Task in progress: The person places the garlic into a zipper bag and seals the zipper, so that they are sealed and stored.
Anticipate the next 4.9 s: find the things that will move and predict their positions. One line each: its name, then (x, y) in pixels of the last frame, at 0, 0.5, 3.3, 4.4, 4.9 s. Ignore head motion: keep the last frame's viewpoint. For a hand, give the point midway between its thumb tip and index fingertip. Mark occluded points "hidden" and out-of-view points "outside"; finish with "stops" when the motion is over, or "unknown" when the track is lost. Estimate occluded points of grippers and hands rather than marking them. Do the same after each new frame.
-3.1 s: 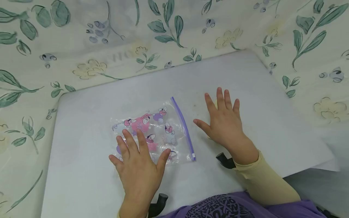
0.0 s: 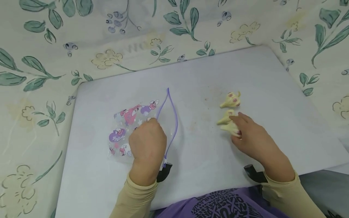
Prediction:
clear printed zipper bag with purple seal: (143, 130) (149, 128) (162, 130) stops
pale garlic bulb with pink spots: (231, 128) (180, 124) (150, 120) (146, 118) (146, 118)
left hand: (144, 131) (152, 131) (164, 133) (164, 135) (165, 135)
right hand: (219, 125) (168, 124) (167, 135) (229, 115) (222, 116)

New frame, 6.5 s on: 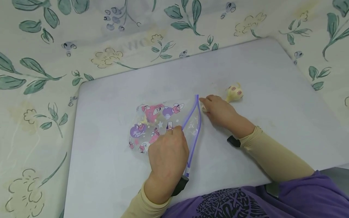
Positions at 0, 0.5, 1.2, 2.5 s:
pale garlic bulb with pink spots: (204, 108) (202, 110) (205, 112) (192, 136)
left hand: (169, 136) (170, 135) (167, 133) (165, 127)
right hand: (194, 106) (191, 110) (194, 110) (177, 133)

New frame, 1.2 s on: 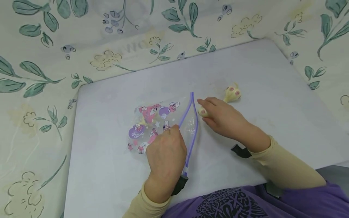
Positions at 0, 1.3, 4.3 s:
clear printed zipper bag with purple seal: (161, 131) (158, 129) (156, 136)
pale garlic bulb with pink spots: (203, 111) (189, 134) hidden
left hand: (166, 133) (164, 128) (177, 131)
right hand: (192, 111) (176, 134) unknown

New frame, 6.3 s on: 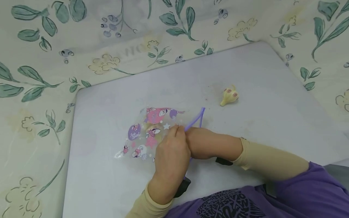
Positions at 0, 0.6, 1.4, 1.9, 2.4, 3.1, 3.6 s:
pale garlic bulb with pink spots: (230, 96) (230, 96) (230, 96) (230, 96) (223, 102) (215, 110) (223, 105)

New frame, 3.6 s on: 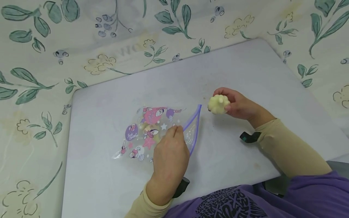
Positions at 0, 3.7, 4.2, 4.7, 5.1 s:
left hand: (171, 130) (178, 133) (179, 133) (175, 131) (172, 129)

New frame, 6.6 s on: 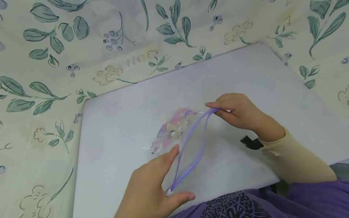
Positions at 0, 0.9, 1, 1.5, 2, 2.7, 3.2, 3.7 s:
clear printed zipper bag with purple seal: (177, 138) (185, 144) (184, 145) (189, 140) (192, 139) (178, 147) (172, 150) (169, 145)
left hand: (176, 163) (138, 148) (139, 146) (142, 150) (141, 147) (128, 148) (115, 145) (103, 143)
right hand: (201, 109) (209, 93) (191, 103) (139, 151) (147, 147) (169, 132) (193, 119) (204, 109)

